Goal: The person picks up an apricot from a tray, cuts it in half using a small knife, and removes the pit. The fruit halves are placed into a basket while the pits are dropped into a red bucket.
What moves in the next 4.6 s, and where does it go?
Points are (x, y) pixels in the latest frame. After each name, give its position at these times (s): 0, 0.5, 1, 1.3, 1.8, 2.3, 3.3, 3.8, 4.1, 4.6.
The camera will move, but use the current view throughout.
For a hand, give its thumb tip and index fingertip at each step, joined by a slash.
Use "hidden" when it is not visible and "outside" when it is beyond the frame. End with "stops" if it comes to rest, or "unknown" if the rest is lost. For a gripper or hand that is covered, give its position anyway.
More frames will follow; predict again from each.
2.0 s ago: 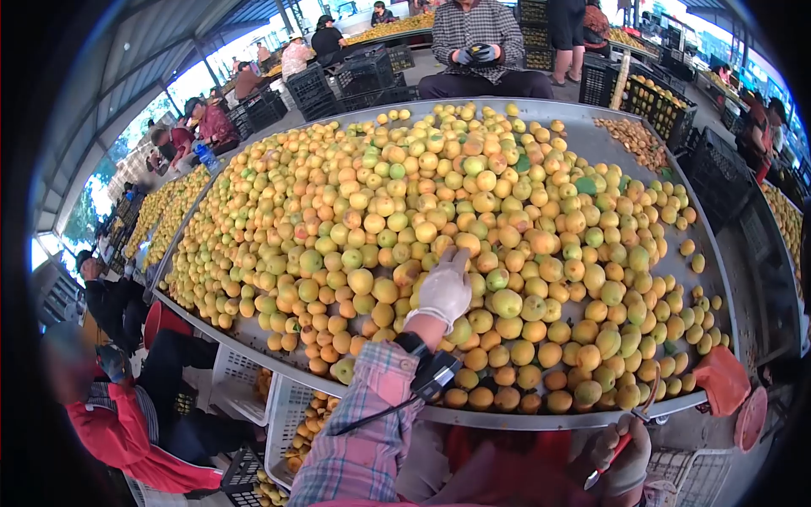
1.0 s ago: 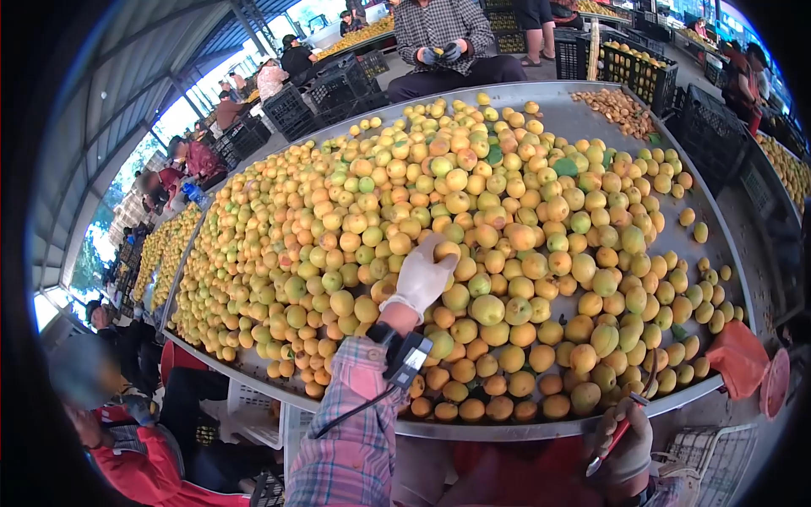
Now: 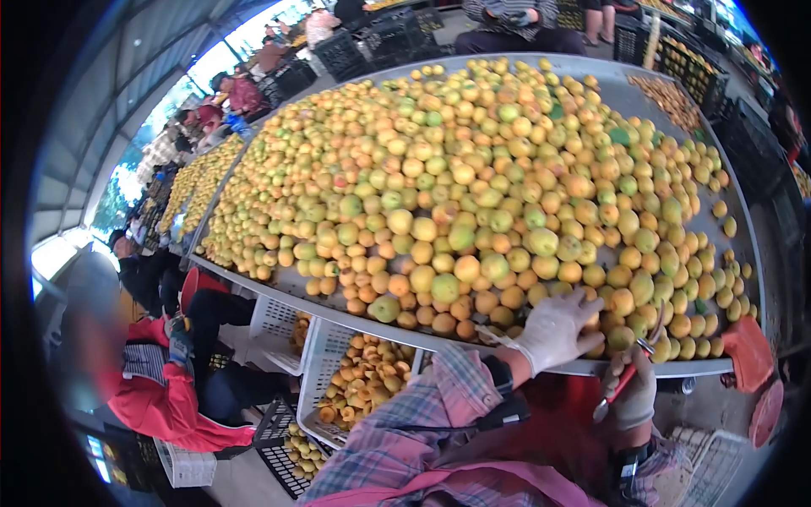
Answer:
small red-handled knife: (630, 370) (629, 369) (626, 371) (628, 368) (631, 367) (574, 385) (533, 436) (536, 431) (536, 434) (539, 445)
orange apricot: (585, 317) (561, 333) stops
orange apricot: hidden hidden hidden hidden (461, 285) (505, 357) (517, 415) (519, 424) (521, 429) (527, 441)
left hand: (595, 335)/(597, 298) (427, 285)/(421, 271) (412, 315)/(404, 291) (461, 322)/(463, 297) (463, 316)/(467, 287) (503, 363)/(514, 342) (504, 422)/(525, 400) (514, 438)/(528, 408) (516, 442)/(534, 417) (524, 458)/(541, 423)
right hand: (642, 350)/(629, 360) (641, 349)/(629, 360) (640, 351)/(627, 361) (641, 350)/(628, 359) (641, 350)/(627, 358) (555, 393)/(552, 364) (526, 446)/(518, 438) (522, 446)/(525, 435) (524, 457)/(531, 433) (524, 468)/(534, 439)

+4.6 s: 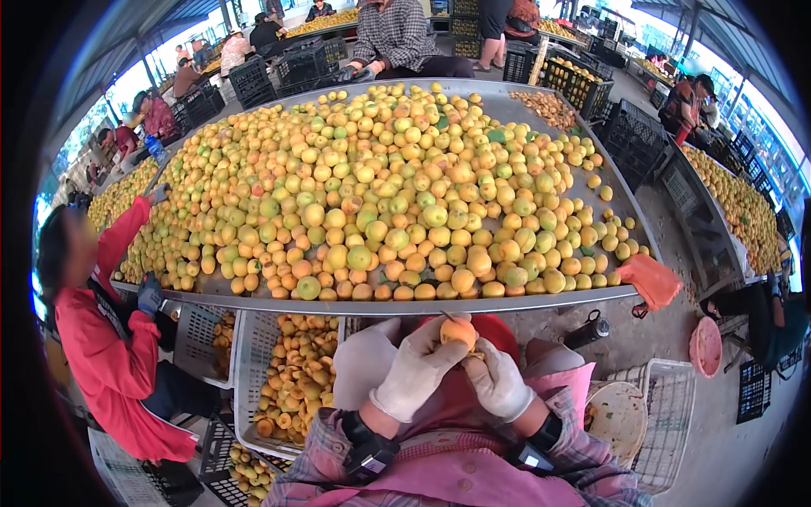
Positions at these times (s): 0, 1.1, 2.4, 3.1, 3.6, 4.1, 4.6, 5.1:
small red-handled knife: (470, 342) (473, 349) hidden (471, 368) (483, 358) (464, 379) (472, 387) (538, 323)
orange apricot: (457, 333) (456, 333) (456, 346) (456, 354) (482, 346) (456, 365) (436, 357) (414, 348)
left hand: (460, 344)/(463, 319) (461, 348)/(454, 314) (471, 356)/(456, 345) (465, 365)/(455, 350) (456, 378)/(460, 365) (447, 373)/(455, 366) (295, 384)/(287, 373) (423, 357)/(422, 339)
right hand: (465, 363)/(464, 343) (463, 361)/(473, 346) (458, 369)/(455, 322) (454, 379)/(453, 336) (472, 371)/(466, 335) (454, 390)/(438, 346) (468, 374)/(448, 369) (516, 315)/(510, 348)

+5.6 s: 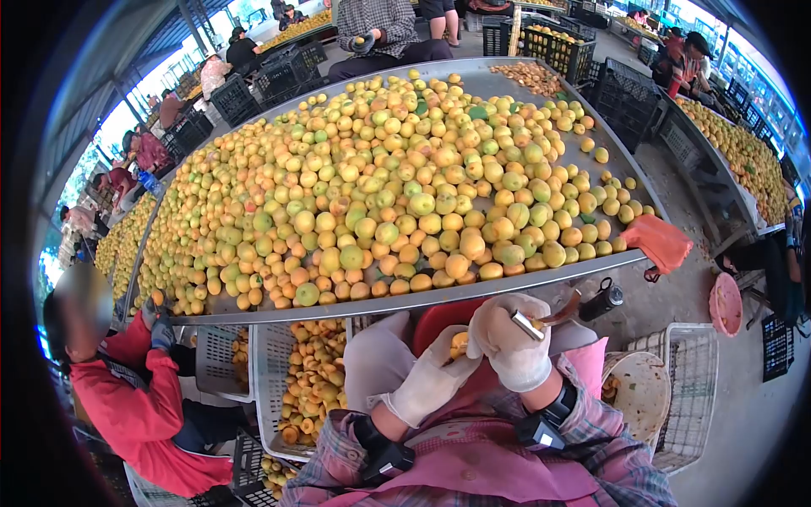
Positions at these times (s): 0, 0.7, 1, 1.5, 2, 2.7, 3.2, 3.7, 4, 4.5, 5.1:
small red-handled knife: (532, 324) (530, 293) (529, 294) (507, 320) (477, 320) (480, 315) (477, 249) (477, 241) (469, 310) (480, 328) (477, 332)
orange apricot: (460, 343) (466, 359) (470, 363) (464, 369) (438, 324) (332, 334) hidden hidden hidden hidden hidden
yellow-green apricot: hidden hidden hidden hidden hidden hidden hidden (462, 246) (431, 308) (444, 325) (446, 332)
left hand: (478, 359)/(476, 339) (480, 373)/(477, 351) (485, 382)/(483, 357) (474, 371)/(478, 359) (443, 330)/(441, 313) (333, 326)/(336, 322) (308, 341)/(309, 336) (363, 315)/(366, 304) (423, 319)/(427, 289) (444, 343)/(447, 314) (440, 334)/(452, 321)
right hand: (483, 315)/(495, 330) (508, 284)/(516, 318) (524, 273)/(523, 310) (473, 326)/(478, 341) (458, 320)/(453, 319) (467, 324)/(464, 324) (472, 256)/(481, 236) (466, 252)/(472, 224) (443, 333)/(435, 284) (452, 352)/(442, 301) (453, 353)/(450, 295)

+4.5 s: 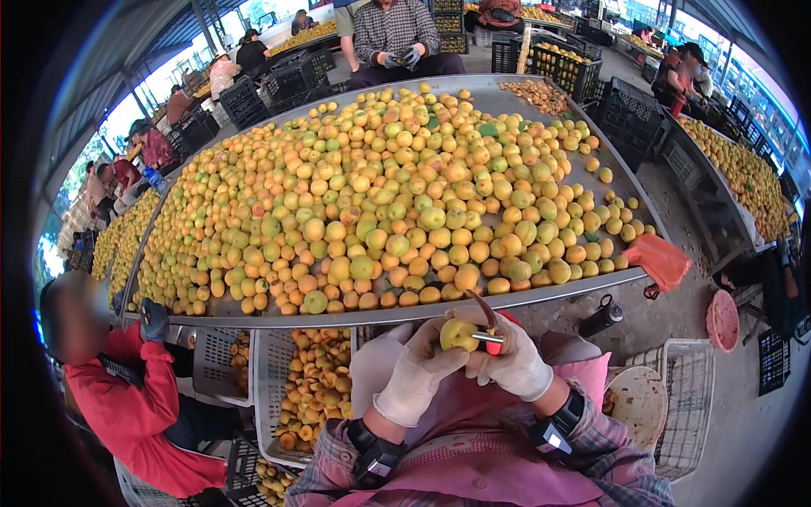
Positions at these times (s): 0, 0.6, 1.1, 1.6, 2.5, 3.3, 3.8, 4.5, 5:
yellow-green apricot: (459, 336) (460, 343) (461, 345) (437, 335) (464, 338) (463, 327) (470, 326) (470, 336) (473, 343)
left hand: (460, 353)/(462, 326) (455, 345)/(466, 333) (456, 351)/(460, 335) (431, 343)/(439, 322) (464, 350)/(463, 322) (465, 335)/(463, 318) (479, 343)/(467, 316) (482, 351)/(466, 317) (485, 359)/(465, 313)
right hand: (468, 362)/(458, 313) (468, 363)/(465, 308) (460, 367)/(460, 329) (494, 337)/(482, 327) (479, 358)/(483, 322) (475, 353)/(487, 306) (483, 350)/(488, 307) (485, 353)/(487, 308) (480, 366)/(481, 315)

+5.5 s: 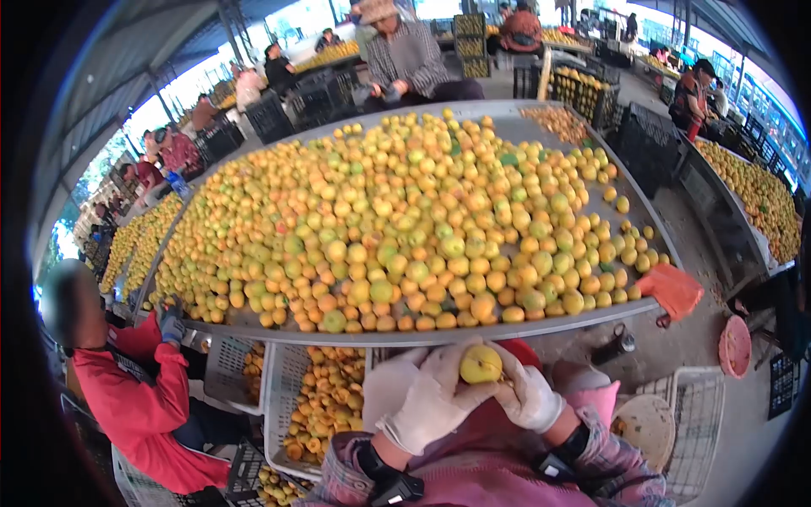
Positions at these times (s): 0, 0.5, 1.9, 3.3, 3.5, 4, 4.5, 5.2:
small red-handled knife: hidden hidden hidden (493, 404) (488, 409) (474, 417) (510, 414) (565, 355)
yellow-green apricot: (480, 365) (475, 358) (429, 409) (472, 384) (467, 385) (450, 394) (475, 394) (490, 386)
left hand: (494, 388)/(475, 342) (485, 373)/(469, 342) (450, 422)/(442, 403) (404, 384)/(408, 371) (323, 400)/(328, 390) (383, 405)/(385, 385) (475, 396)/(481, 389) (497, 393)/(499, 373)
right hand: (490, 386)/(492, 341) (483, 386)/(490, 343) (445, 434)/(420, 385) (485, 404)/(464, 368) (479, 403)/(458, 369) (460, 412)/(441, 378) (498, 407)/(487, 376) (545, 338)/(538, 324)

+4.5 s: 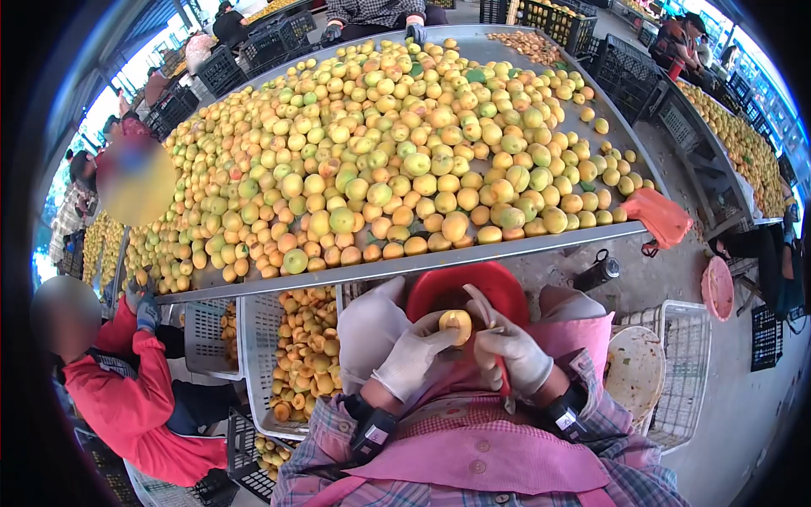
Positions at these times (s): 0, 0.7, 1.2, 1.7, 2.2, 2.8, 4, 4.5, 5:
small red-handled knife: (497, 349) (560, 274) (544, 307) (547, 266) (532, 276) (477, 339) (581, 298) (592, 295) (587, 295)
yellow-green apricot: (455, 327) (471, 316) (472, 316) (477, 321) (476, 334) hidden (418, 295) (307, 324) hidden
left hand: (455, 330)/(461, 320) (480, 324)/(480, 300) (489, 325)/(478, 301) (494, 335)/(487, 308) (468, 310)/(483, 316) (477, 341)/(482, 341) (418, 290)/(428, 278) (314, 332)/(318, 323) (285, 364)/(287, 366)
right hand: (482, 341)/(466, 305) (534, 253)/(523, 236) (502, 285)/(493, 271) (526, 250)/(505, 266) (492, 280)/(492, 293) (453, 346)/(450, 347) (605, 250)/(592, 270) (622, 255)/(612, 265) (615, 255)/(603, 264)

